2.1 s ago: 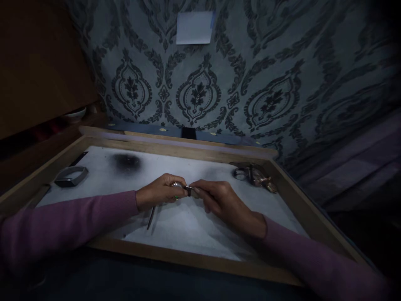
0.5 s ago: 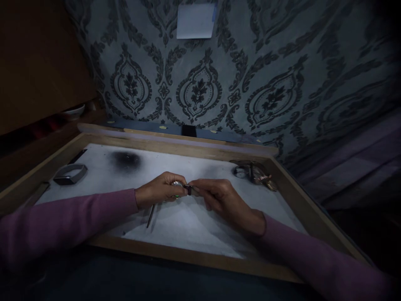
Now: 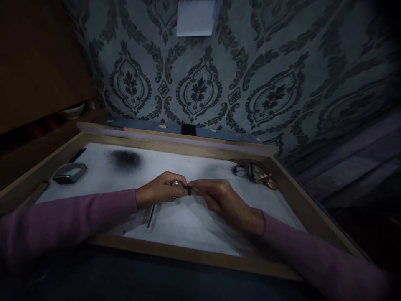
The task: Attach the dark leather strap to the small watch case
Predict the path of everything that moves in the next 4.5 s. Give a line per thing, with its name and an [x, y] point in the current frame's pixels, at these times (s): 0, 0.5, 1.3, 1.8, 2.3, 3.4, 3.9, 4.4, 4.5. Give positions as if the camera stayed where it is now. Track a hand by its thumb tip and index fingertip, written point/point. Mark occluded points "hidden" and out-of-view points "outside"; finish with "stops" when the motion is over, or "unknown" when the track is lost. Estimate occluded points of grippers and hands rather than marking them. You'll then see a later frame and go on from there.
right hand: [198, 187]/[190, 197] [197, 188]/[188, 192] [196, 185]/[189, 187] [195, 185]/[188, 189] [195, 187]/[187, 191] [198, 187]/[190, 197] [201, 189]/[192, 198] stops

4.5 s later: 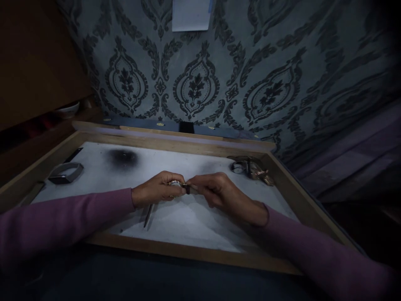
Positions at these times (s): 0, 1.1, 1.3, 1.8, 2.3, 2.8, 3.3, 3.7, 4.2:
right hand: [194, 185]/[190, 197] [194, 182]/[186, 185] [193, 183]/[187, 187] [192, 184]/[185, 188] [192, 184]/[184, 187] [193, 183]/[185, 187] [198, 185]/[192, 195] stops

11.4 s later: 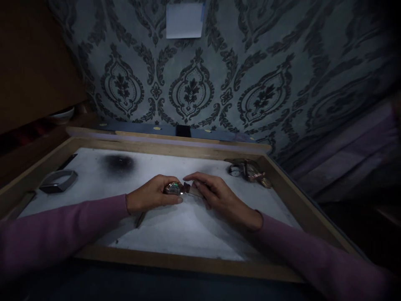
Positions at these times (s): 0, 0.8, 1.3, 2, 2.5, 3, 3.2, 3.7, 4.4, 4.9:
thin metal tool: [190, 183] [191, 174] stops
left hand: [184, 201]/[182, 197] [183, 201]/[176, 199] [181, 200]/[172, 201] [180, 201]/[173, 201] [178, 198]/[172, 201] [177, 196]/[173, 200] [175, 193]/[171, 198] stops

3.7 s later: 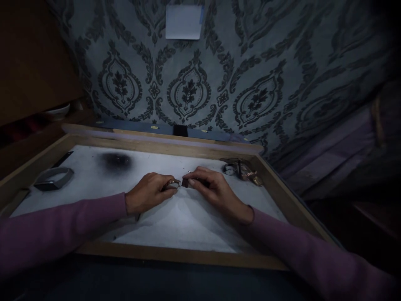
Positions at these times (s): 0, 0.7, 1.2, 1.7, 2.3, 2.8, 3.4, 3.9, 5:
dark leather strap: [185, 182] [184, 182] [184, 182] [183, 182] [183, 183] [183, 184] [183, 187] [183, 189] [181, 190]
left hand: [174, 190]/[167, 195] [174, 190]/[166, 194] [175, 189]/[168, 194] [176, 190]/[170, 195] [177, 190]/[170, 195] [179, 192]/[168, 194] [183, 194]/[173, 196] [184, 192]/[173, 195] [184, 192]/[177, 196]
right hand: [188, 179]/[181, 182] [188, 179]/[180, 181] [188, 180]/[179, 181] [188, 180]/[179, 181] [188, 181]/[179, 182] [188, 182]/[178, 182] [188, 184]/[179, 185] [186, 185]/[179, 189] [185, 188]/[184, 194]

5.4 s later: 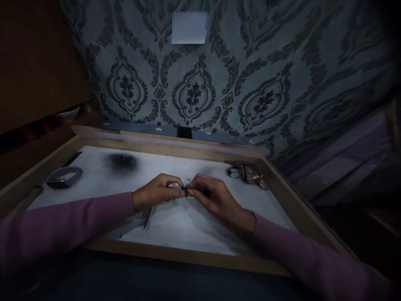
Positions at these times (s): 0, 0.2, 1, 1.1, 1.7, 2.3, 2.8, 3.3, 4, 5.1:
thin metal tool: [189, 180] [190, 179] [190, 181] [190, 182] [188, 186] stops
right hand: [188, 190]/[187, 195] [190, 187]/[188, 193] [195, 182]/[194, 187] [196, 183]/[195, 188] [194, 188]/[194, 193] [196, 186]/[189, 187] [195, 187]/[191, 191] [196, 189]/[191, 192] [194, 190]/[187, 194] [192, 189]/[183, 191]

